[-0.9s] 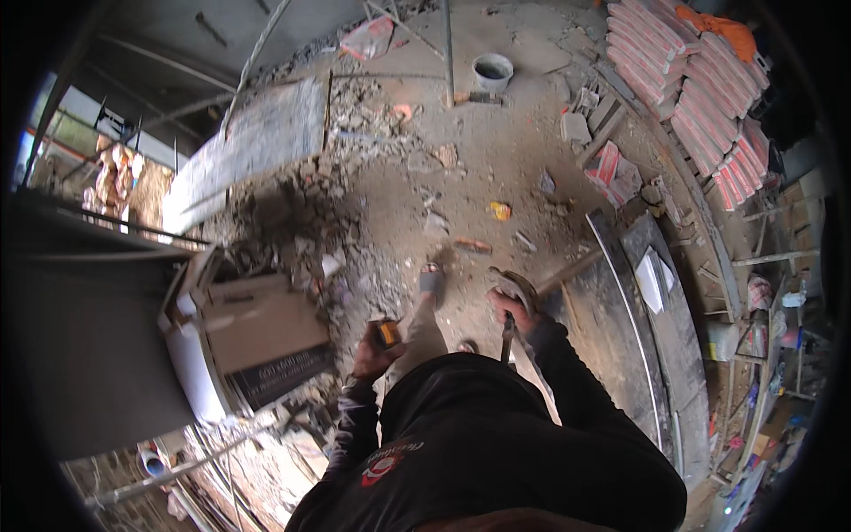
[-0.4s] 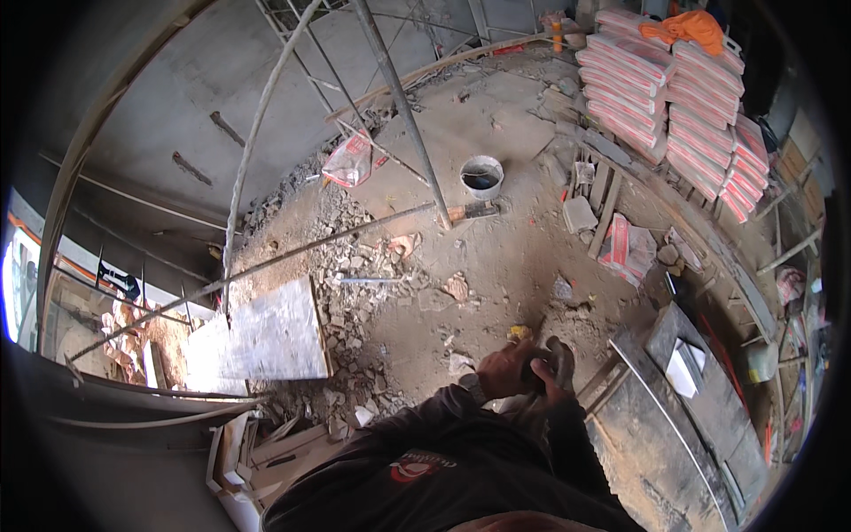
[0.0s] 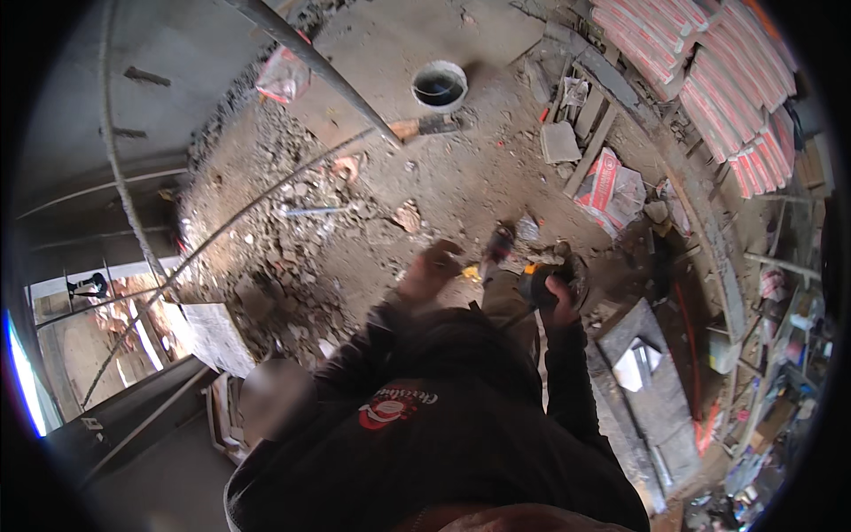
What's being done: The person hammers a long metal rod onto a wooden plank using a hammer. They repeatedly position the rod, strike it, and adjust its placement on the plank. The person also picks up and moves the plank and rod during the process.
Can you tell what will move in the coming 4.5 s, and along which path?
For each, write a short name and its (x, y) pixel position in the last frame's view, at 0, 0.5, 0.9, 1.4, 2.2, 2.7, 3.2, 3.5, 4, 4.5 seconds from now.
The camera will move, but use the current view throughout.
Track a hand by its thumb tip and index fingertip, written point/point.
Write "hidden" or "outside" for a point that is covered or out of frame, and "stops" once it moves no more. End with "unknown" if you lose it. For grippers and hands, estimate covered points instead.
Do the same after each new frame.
black and yellow tape measure: (543, 285) (617, 128) (600, 99) outside outside outside (249, 39) (215, 85) (148, 179) (112, 245)
steel claw hammer: (572, 282) (643, 115) (608, 87) outside outside outside (244, 39) (211, 83) (143, 173) (107, 242)
left hand: (455, 268)/(457, 254) (317, 92)/(295, 104) (302, 62)/(292, 74) (313, 81)/(308, 94) (345, 89)/(350, 92) (282, 140)/(289, 137) (235, 177)/(241, 179) (208, 210)/(213, 210) (158, 249)/(161, 249) (151, 261)/(156, 266)
right hand: (551, 278)/(549, 260) (621, 110)/(618, 113) (600, 87)/(598, 96) outside outside outside (243, 45)/(249, 44) (212, 94)/(218, 93) (145, 185)/(150, 180) (106, 245)/(112, 248)

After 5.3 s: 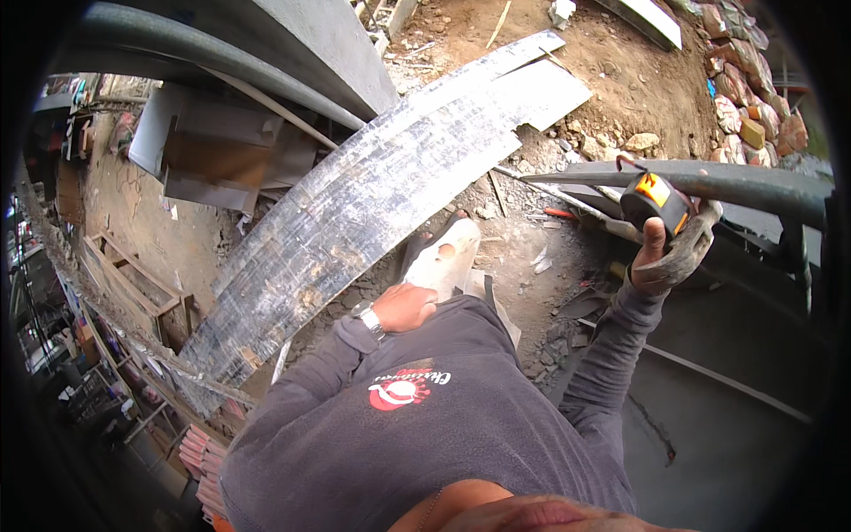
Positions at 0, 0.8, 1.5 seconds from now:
black and yellow tape measure: (654, 205) (608, 187) (602, 213)
steel claw hammer: (681, 253) (620, 212) (609, 232)
left hand: (431, 307)/(426, 305) (461, 166)/(458, 157) (472, 47)/(468, 47)
right hand: (646, 211)/(708, 191) (612, 193)/(628, 175) (592, 207)/(631, 224)

